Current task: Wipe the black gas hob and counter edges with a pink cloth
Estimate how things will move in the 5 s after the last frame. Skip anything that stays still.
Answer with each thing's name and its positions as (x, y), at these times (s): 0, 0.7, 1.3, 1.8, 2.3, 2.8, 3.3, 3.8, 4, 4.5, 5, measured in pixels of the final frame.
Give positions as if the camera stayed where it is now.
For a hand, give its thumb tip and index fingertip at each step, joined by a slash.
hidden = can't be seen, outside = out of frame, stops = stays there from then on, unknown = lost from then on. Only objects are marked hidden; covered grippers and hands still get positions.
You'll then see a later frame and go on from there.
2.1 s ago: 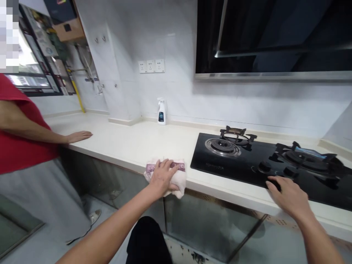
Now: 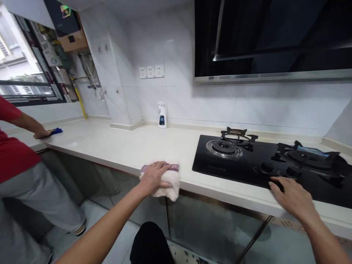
pink cloth with purple patterned band: (162, 179) (202, 186) (233, 168) (240, 165) (239, 168) (302, 185) (300, 189) (231, 167) (212, 161) (190, 164) (186, 148)
left hand: (170, 185)/(170, 166) (217, 199)/(217, 178) (243, 158)/(239, 153) (250, 175)/(253, 173) (213, 166)/(214, 161) (192, 164)/(190, 164) (181, 161)/(180, 160) (179, 162)/(179, 158) (178, 160)/(177, 154) (176, 157)/(177, 153) (173, 156)/(173, 150)
right hand: (271, 182)/(271, 180) (284, 174)/(273, 174) (289, 174)/(274, 174) (286, 176)/(276, 175) (227, 174)/(224, 167) (295, 194)/(293, 181) (285, 195)/(285, 185) (221, 164)/(224, 158) (200, 158)/(206, 153) (193, 164)/(188, 159) (182, 151)/(185, 146)

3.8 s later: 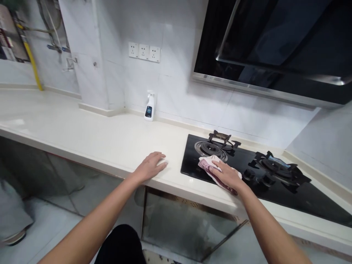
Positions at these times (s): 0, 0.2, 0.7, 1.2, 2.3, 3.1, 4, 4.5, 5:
pink cloth with purple patterned band: (218, 172) (200, 164) (179, 167) (174, 147) (218, 187) (304, 188) (281, 182) (279, 176) (268, 168)
left hand: (166, 164)/(166, 159) (165, 161)/(165, 153) (164, 158)/(164, 152) (160, 156)/(161, 149) (161, 154)/(157, 154) (160, 157)/(158, 158) (160, 162)/(159, 159) stops
right hand: (209, 168)/(211, 162) (189, 160)/(194, 155) (183, 167)/(178, 161) (169, 150)/(173, 145) (222, 201)/(222, 189) (305, 189)/(309, 189) (275, 176)/(274, 174) (273, 170)/(269, 171) (262, 159)/(261, 163)

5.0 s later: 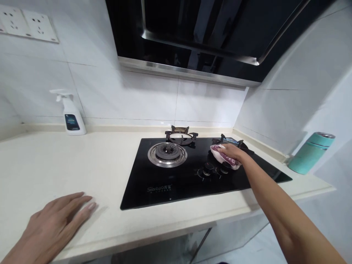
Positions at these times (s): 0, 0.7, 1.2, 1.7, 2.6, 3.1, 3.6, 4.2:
pink cloth with purple patterned band: (224, 156) (214, 162) (211, 155) (213, 155) (190, 163) (200, 190) (193, 152) (181, 174)
right hand: (217, 149)/(218, 152) (217, 172)/(216, 164) (215, 163)/(213, 156) (209, 158)/(211, 153) (184, 171)/(188, 162) (197, 195)/(198, 191) (190, 155)/(191, 148) (166, 182)/(169, 174)

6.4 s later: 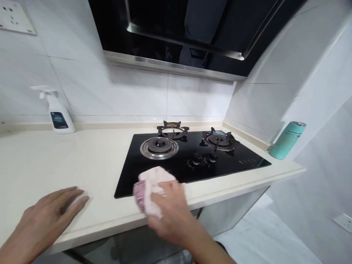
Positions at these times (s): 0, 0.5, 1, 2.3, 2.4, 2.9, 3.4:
pink cloth with purple patterned band: (155, 191) (209, 177) (271, 169) (170, 206) (165, 208) (193, 199) (142, 215)
right hand: (147, 221)/(149, 203) (214, 185)/(209, 178) (272, 166)/(275, 168) (196, 182)/(192, 176) (198, 176)/(194, 172) (204, 168)/(199, 171) (203, 169)/(200, 171)

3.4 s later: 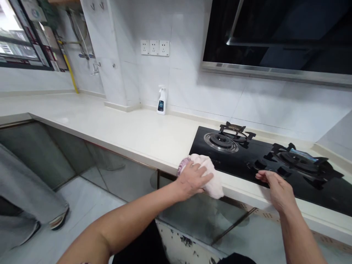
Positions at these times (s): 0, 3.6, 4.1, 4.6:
pink cloth with purple patterned band: (201, 175) (172, 131) (187, 137) (175, 159)
left hand: (204, 191)/(213, 175) (183, 128)/(178, 126) (199, 133)/(194, 131) (191, 156)/(188, 152)

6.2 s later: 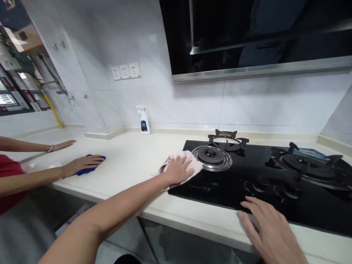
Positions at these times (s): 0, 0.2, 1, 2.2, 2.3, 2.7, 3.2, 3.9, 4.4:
pink cloth with purple patterned band: (180, 169) (190, 177) (222, 197) (240, 166) (241, 165) (212, 188) (286, 213) (286, 215) (343, 201)
left hand: (194, 170)/(193, 161) (206, 183)/(204, 171) (203, 198)/(208, 181) (188, 179)/(191, 175) stops
right hand: (241, 215)/(241, 206) (241, 215)/(241, 206) (241, 203)/(242, 195) unknown

